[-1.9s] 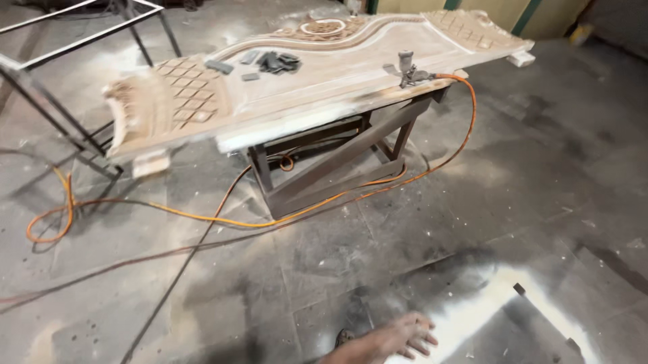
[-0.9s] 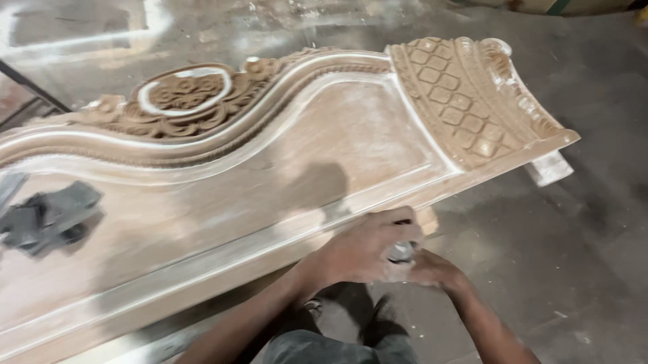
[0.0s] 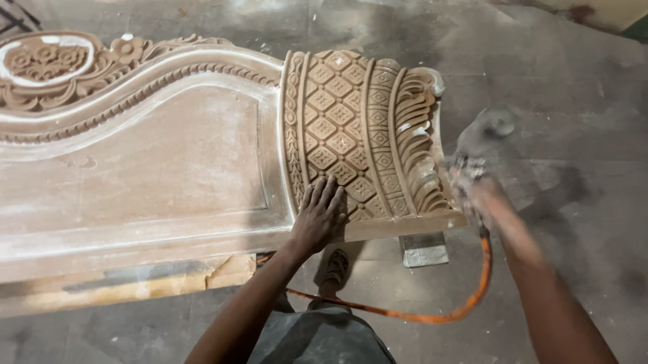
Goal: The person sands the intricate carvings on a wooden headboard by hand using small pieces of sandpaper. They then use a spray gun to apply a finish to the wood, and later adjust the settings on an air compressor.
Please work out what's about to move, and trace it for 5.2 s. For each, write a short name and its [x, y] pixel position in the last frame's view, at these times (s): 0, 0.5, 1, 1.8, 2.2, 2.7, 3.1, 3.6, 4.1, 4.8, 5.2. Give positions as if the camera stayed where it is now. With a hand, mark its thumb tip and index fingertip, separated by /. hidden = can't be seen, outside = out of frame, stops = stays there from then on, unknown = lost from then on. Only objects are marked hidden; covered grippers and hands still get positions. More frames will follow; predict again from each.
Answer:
grey metal spray gun: [476, 162] [461, 128] [483, 44] [403, 113] [411, 22] [401, 129] [398, 160] [383, 48] [289, 40] [232, 32] [146, 68]
orange air hose: [440, 317] [444, 288] [439, 203] [437, 287] [363, 213] [428, 319] [483, 317] [407, 256] [390, 236] [325, 226] [304, 245]
left hand: [346, 214]/[340, 187] [359, 227]/[359, 199] [356, 251]/[363, 227] [245, 328]/[240, 323] [164, 309]/[166, 289] [182, 271]/[193, 245] [169, 280]/[187, 246] [175, 252]/[187, 218] [166, 256]/[174, 222] outside/[2, 238] outside
right hand: [456, 175]/[458, 192] [448, 146]/[448, 157] [472, 44]/[456, 58] [397, 125]/[399, 134] [382, 37]/[389, 43] [377, 143]/[382, 148] [369, 169]/[374, 185] [350, 66]/[358, 67] [277, 51]/[292, 56] [191, 47]/[196, 53] [101, 81]/[122, 94]

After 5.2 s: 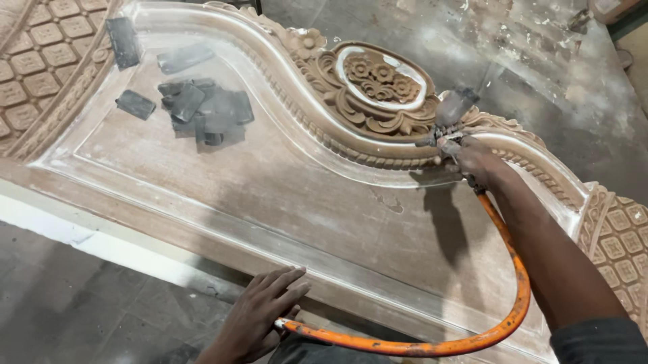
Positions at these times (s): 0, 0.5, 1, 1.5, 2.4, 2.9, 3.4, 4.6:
grey metal spray gun: [449, 126] [450, 127] [346, 84] [300, 22] outside [344, 30] [499, 78] [594, 191]
orange air hose: [476, 343] [466, 329] [331, 266] [242, 183] [218, 162] [298, 198] [379, 207] [442, 288]
left hand: [297, 310]/[305, 284] [278, 277]/[295, 248] [147, 224]/[163, 196] [66, 167]/[76, 142] [89, 169]/[100, 144] [140, 186]/[158, 159] [202, 169]/[221, 144] [261, 237]/[291, 211]
right hand: [444, 140]/[443, 155] [440, 141]/[438, 150] [341, 98]/[342, 101] [290, 40]/[293, 50] [197, 4]/[208, 3] [339, 48]/[349, 54] [474, 93]/[482, 105] [553, 198]/[548, 195]

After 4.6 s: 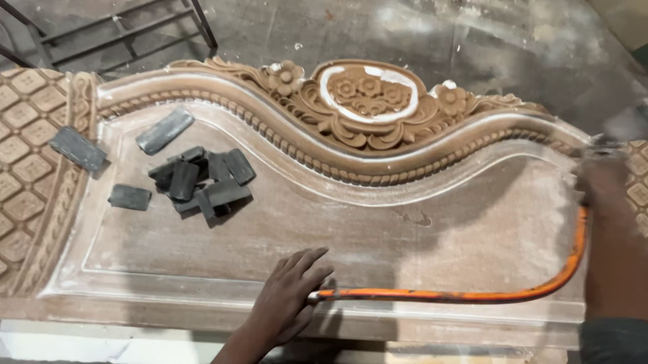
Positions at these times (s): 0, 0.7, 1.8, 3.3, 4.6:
grey metal spray gun: [610, 150] [566, 212] [126, 210] [49, 174] outside
orange air hose: [496, 297] outside [164, 346] [79, 235] [23, 272]
left hand: [306, 307]/[327, 271] outside/[367, 325] outside outside outside
right hand: [570, 166]/[563, 163] [554, 226]/[541, 236] [128, 232]/[140, 234] [52, 194]/[71, 192] outside/[9, 68]

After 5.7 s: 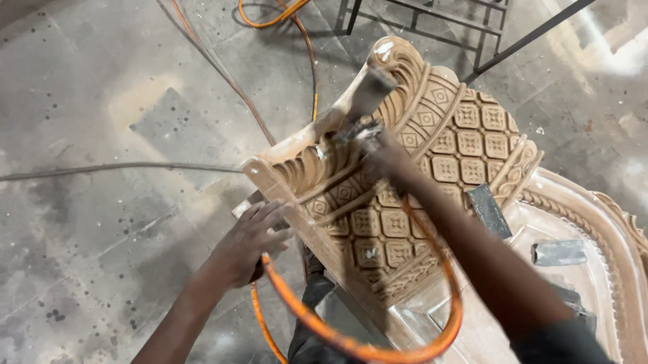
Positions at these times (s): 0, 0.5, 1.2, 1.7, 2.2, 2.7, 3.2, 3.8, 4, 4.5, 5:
grey metal spray gun: [364, 119] [374, 223] [493, 348] outside outside outside outside outside outside outside hidden
orange air hose: [405, 356] outside outside outside outside outside outside outside outside outside outside
left hand: [283, 247]/[291, 236] [305, 295]/[317, 280] outside/[385, 360] outside outside outside outside outside outside outside outside
right hand: [365, 140]/[368, 137] [381, 243]/[382, 230] outside outside outside outside outside outside outside outside outside

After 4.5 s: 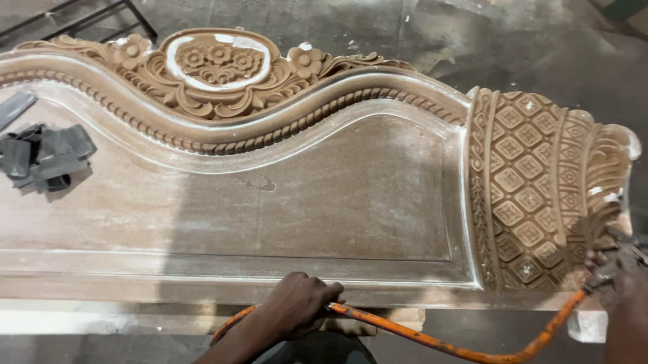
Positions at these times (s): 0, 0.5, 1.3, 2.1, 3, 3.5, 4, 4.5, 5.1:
grey metal spray gun: [623, 253] hidden hidden hidden hidden hidden hidden hidden [485, 155]
orange air hose: [476, 356] [375, 272] hidden hidden hidden hidden [467, 210] stops
small folded sandpaper piece: hidden hidden [38, 131] [228, 153] [250, 125] [259, 117] [264, 115] [357, 75] [458, 92]
left hand: [322, 311]/[330, 296] [263, 296]/[264, 271] [80, 136]/[78, 117] [217, 152]/[214, 138] [203, 143]/[196, 124] [188, 129]/[186, 111] [195, 135]/[193, 119] [222, 146]/[221, 118] [261, 154]/[272, 124]
right hand: [618, 247]/[613, 241] [430, 73]/[431, 60] [207, 206]/[202, 178] [234, 162]/[235, 155] [252, 127]/[255, 123] [258, 124]/[256, 119] [258, 123]/[258, 119] [357, 88]/[354, 79] [447, 92]/[451, 91]

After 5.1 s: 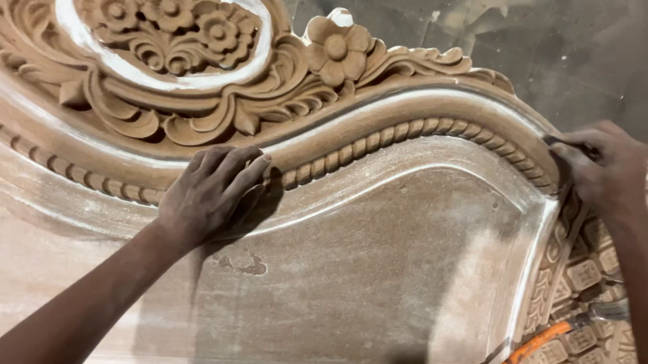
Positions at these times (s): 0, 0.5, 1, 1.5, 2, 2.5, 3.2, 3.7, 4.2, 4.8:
small folded sandpaper piece: [562, 144] [551, 126] [566, 144] [391, 104] [249, 167] [112, 164] outside outside outside [142, 316]
left hand: [245, 197]/[265, 155] [265, 193]/[268, 169] [257, 200]/[260, 153] [251, 187]/[257, 150] [193, 182]/[201, 165] outside outside outside outside [20, 284]/[6, 243]
right hand: [544, 137]/[550, 137] [532, 127]/[533, 125] [568, 146]/[571, 145] [398, 100]/[398, 95] [246, 160]/[236, 148] [99, 153]/[97, 145] outside outside outside [132, 311]/[145, 292]

